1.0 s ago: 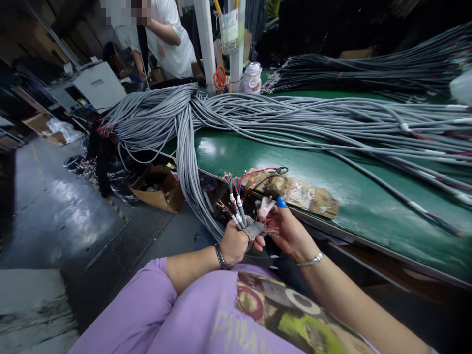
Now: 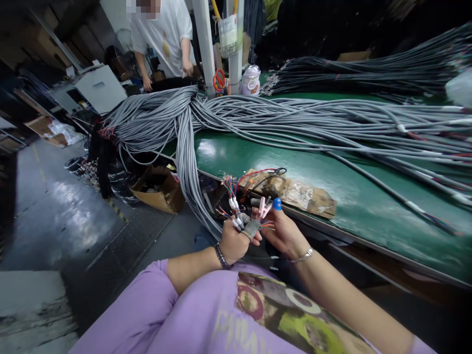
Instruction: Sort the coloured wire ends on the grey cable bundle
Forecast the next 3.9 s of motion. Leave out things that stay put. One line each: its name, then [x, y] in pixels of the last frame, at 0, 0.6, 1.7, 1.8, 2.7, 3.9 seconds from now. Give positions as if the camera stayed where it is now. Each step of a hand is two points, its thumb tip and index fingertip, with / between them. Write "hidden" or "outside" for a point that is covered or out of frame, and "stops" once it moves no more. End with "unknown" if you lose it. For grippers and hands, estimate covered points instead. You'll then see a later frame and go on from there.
left hand: [263, 220]/[256, 232] [261, 222]/[256, 235] [271, 245]/[260, 249] [266, 237]/[258, 243] [259, 238]/[255, 243] [252, 222]/[249, 230]

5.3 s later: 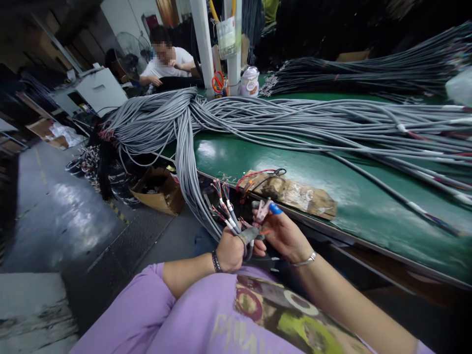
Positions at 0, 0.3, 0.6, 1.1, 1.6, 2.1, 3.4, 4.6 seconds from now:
left hand: [259, 227]/[257, 235] [259, 222]/[256, 232] [261, 222]/[257, 231] [259, 228]/[255, 237] [278, 258]/[264, 263] [261, 234]/[258, 246] [260, 241]/[255, 247] [260, 234]/[258, 241]
right hand: [272, 201]/[258, 209] [276, 202]/[252, 209] [276, 199]/[254, 210] [278, 202]/[259, 217] [254, 238]/[256, 243] [267, 239]/[267, 241] [248, 231]/[253, 236] [274, 206]/[262, 217]

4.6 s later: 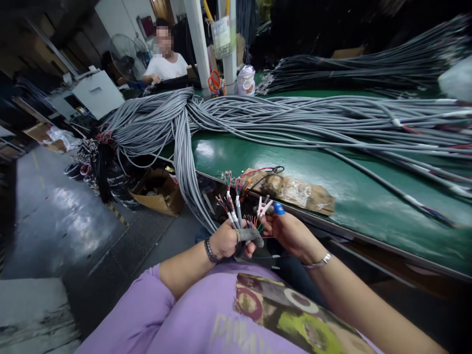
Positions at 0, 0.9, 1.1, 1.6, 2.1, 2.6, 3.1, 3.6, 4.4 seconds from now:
left hand: [260, 231]/[258, 238] [260, 227]/[257, 233] [262, 234]/[252, 244] [257, 229]/[250, 242] [260, 222]/[257, 233] [263, 222]/[260, 235] [258, 223]/[257, 235] [262, 221]/[260, 233] [267, 238]/[260, 247]
right hand: [274, 204]/[262, 215] [273, 199]/[256, 211] [262, 225]/[256, 227] [255, 228]/[258, 232] [271, 196]/[258, 207] [272, 196]/[259, 205] [269, 198]/[259, 207] [273, 195]/[255, 209] [258, 225]/[257, 232]

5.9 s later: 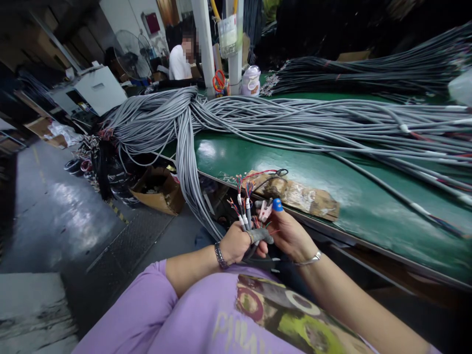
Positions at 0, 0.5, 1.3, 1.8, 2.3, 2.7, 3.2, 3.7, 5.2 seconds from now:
grey cable bundle with coloured wire ends: [191, 188] [191, 189] [192, 188] [190, 188] [191, 189] [191, 189] [190, 193] [190, 200] [189, 194]
left hand: [272, 228]/[270, 241] [262, 226]/[262, 234] [267, 224]/[266, 233] [257, 227]/[254, 233] [262, 221]/[254, 229] [264, 225]/[255, 233] [257, 236]/[258, 232] [260, 263]/[267, 243] unknown

